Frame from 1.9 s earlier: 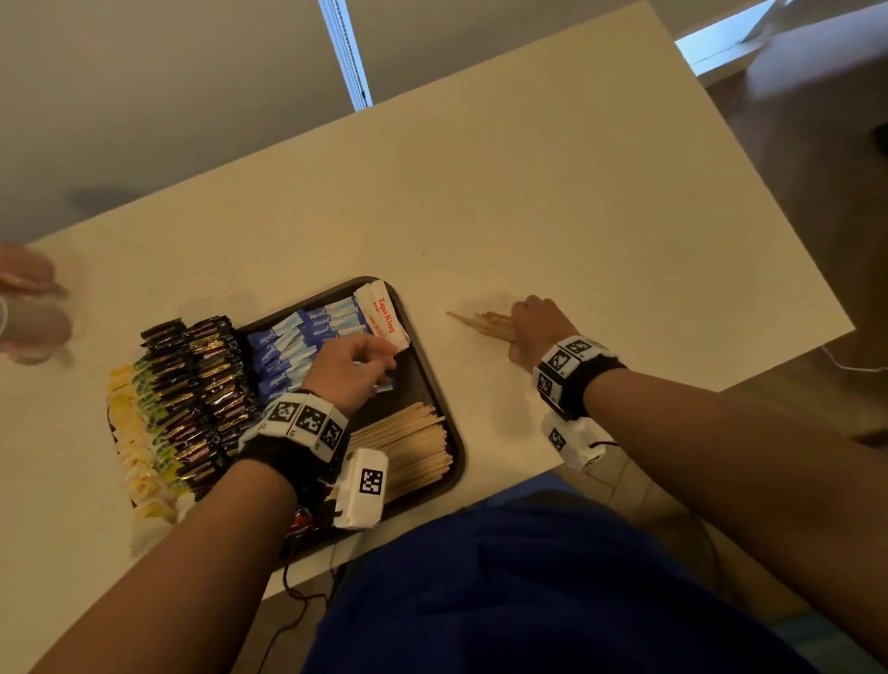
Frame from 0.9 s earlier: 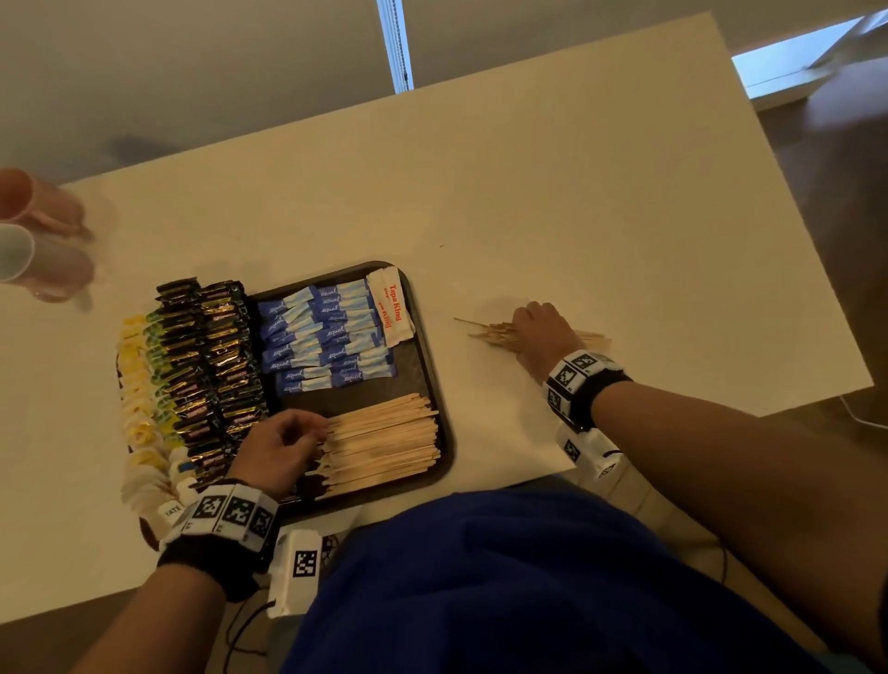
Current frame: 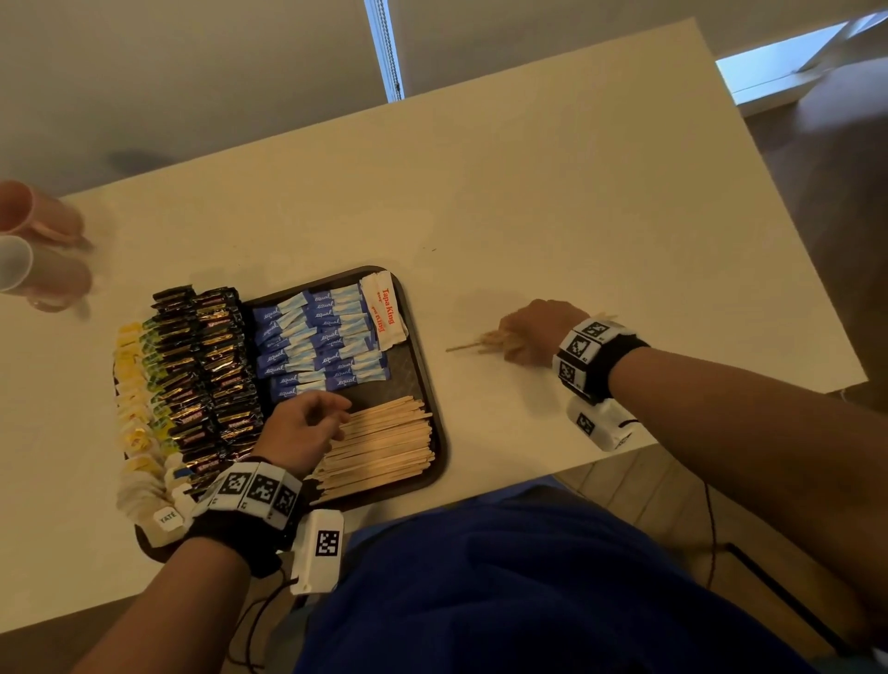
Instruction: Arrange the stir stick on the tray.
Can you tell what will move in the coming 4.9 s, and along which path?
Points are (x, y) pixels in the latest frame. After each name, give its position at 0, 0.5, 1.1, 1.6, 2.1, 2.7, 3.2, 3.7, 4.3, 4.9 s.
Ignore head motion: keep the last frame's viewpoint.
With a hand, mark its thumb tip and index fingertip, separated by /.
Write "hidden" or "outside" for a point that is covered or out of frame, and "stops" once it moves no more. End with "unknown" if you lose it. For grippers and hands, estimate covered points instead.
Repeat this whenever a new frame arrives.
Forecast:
bundle of wooden stir sticks: (502, 341) (479, 282) (447, 228) (430, 213) (412, 238) (410, 243) (407, 234) (375, 225) (321, 301) (234, 276)
left hand: (338, 414)/(350, 407) (350, 393)/(364, 386) (427, 293)/(448, 310) (386, 275)/(432, 294) (409, 281)/(420, 287) (306, 138)/(326, 115) (388, 211)/(395, 158) (340, 241)/(403, 280) (254, 277)/(262, 236) (215, 413)/(249, 359)
right hand: (505, 348)/(506, 332) (483, 307)/(493, 296) (425, 231)/(420, 215) (393, 191)/(394, 201) (358, 237)/(384, 272) (379, 262)/(411, 282) (382, 253)/(403, 273) (312, 220)/(354, 265) (276, 329)/(315, 339) (174, 253)/(203, 310)

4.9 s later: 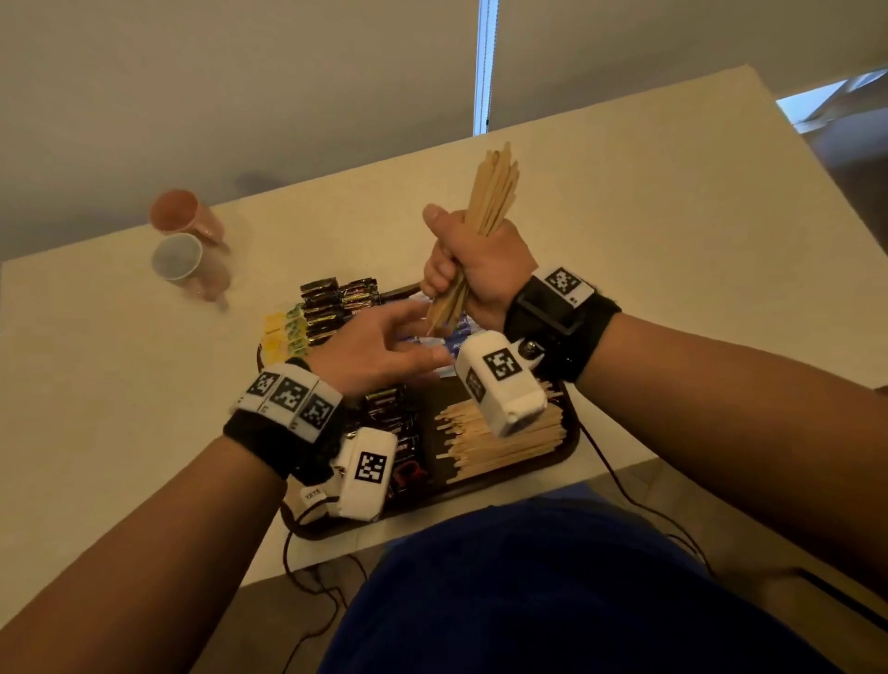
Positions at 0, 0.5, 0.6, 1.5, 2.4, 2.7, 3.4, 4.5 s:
bundle of wooden stir sticks: (480, 229) (485, 231) (477, 258) (478, 385) (477, 387) (477, 387) (460, 392) (465, 393)
left hand: (451, 350)/(449, 317) (443, 348)/(444, 328) (418, 341)/(418, 326) (333, 385)/(343, 374) (346, 376)/(357, 366) (319, 386)/(328, 377) (245, 438)/(250, 430) (259, 470)/(264, 463)
right hand: (425, 213)/(454, 257) (433, 232)/(465, 273) (438, 273)/(468, 298) (500, 365)/(484, 356) (507, 386)/(504, 385) (508, 364)/(500, 352) (480, 393)/(473, 383) (466, 433)/(456, 387)

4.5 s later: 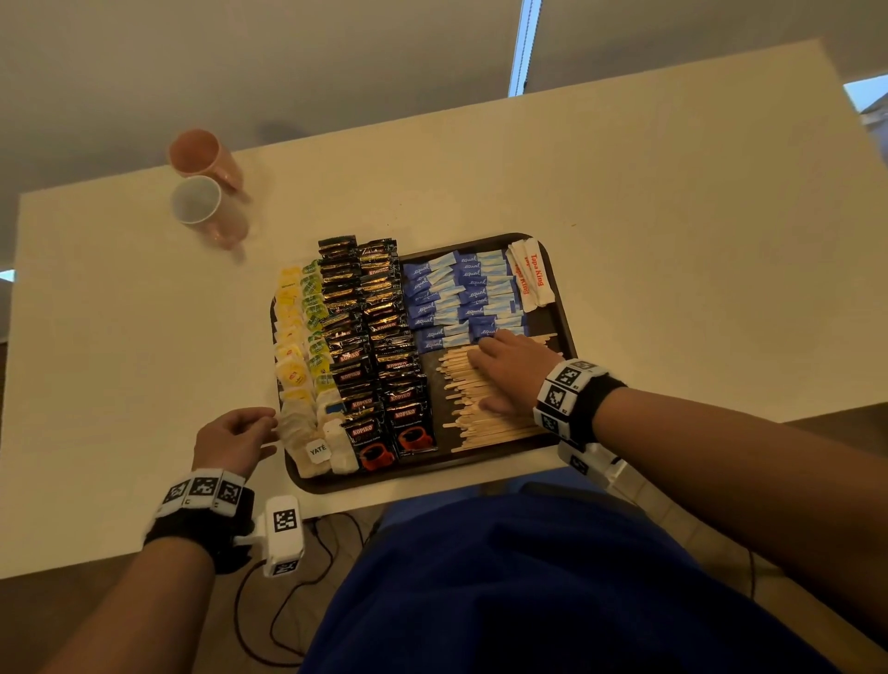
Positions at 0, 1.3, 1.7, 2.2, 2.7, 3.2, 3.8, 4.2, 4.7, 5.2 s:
bundle of wooden stir sticks: (479, 364) (502, 360) (504, 359) (509, 354) (516, 352) stops
left hand: (268, 421)/(274, 416) (279, 425)/(276, 420) (269, 434)/(281, 427) (276, 434)/(285, 434) (277, 415)/(285, 419) stops
right hand: (477, 403)/(471, 358) (473, 439)/(446, 429) (471, 436)/(444, 416) (458, 423)/(438, 388) (459, 415)/(436, 374) (458, 414)/(442, 378) (459, 421)/(446, 392) (466, 440)/(448, 418) (465, 447)/(459, 422) (462, 428)/(445, 398)

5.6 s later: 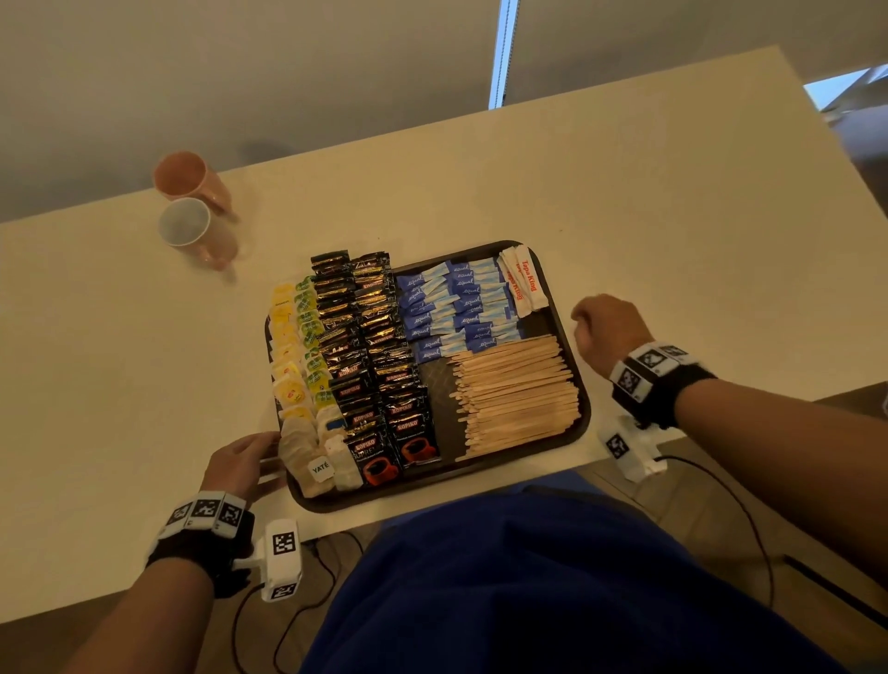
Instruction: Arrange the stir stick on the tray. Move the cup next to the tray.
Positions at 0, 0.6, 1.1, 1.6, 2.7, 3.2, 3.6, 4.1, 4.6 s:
dark brown tray of sachets: (423, 375) (413, 333) (411, 305) (413, 261) (402, 221) stops
cup with white interior: (196, 231) (196, 231) (196, 231) (196, 231) (189, 226) (167, 233) (175, 246) (203, 232) (202, 230)
pink cup: (190, 182) (190, 182) (190, 182) (190, 182) (190, 182) (189, 178) (208, 186) stops
left hand: (276, 438)/(284, 438) (271, 396)/(277, 393) (287, 383)/(289, 378) (287, 347)/(289, 354) (224, 251)/(214, 258) (184, 268)/(174, 269) (205, 279)/(199, 279) (220, 270)/(216, 268) (216, 264)/(212, 267)
right hand: (578, 320)/(574, 318) (549, 317)/(549, 328) (549, 312)/(551, 323) (550, 270)/(549, 262) (245, 215)/(248, 230) (203, 203)/(224, 209) (248, 199)/(255, 183) (241, 184)/(260, 182) (241, 195)/(255, 200)

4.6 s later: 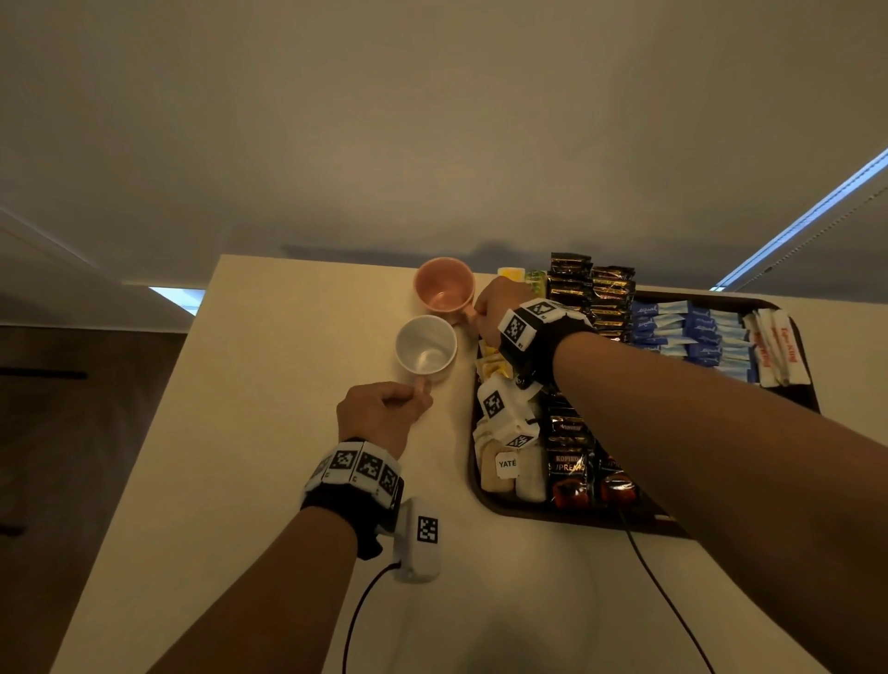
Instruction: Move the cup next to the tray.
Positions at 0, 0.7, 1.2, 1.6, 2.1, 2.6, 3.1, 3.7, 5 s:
cup with white interior: (426, 349) (488, 284) (875, 300) outside outside outside (870, 307) (875, 313) (885, 315)
pink cup: (444, 288) (560, 259) outside outside outside outside outside outside outside
left hand: (428, 393)/(419, 392) (479, 343)/(474, 334) (845, 350)/(822, 335) outside/(883, 378) outside/(867, 373) (870, 344)/(843, 342) (846, 337)/(823, 332) (847, 350)/(831, 339) (853, 353)/(835, 347)
right hand: (472, 316)/(485, 325) (568, 302)/(560, 317) outside outside outside outside (870, 391)/(855, 411) (866, 391)/(841, 409) (867, 406)/(852, 419)

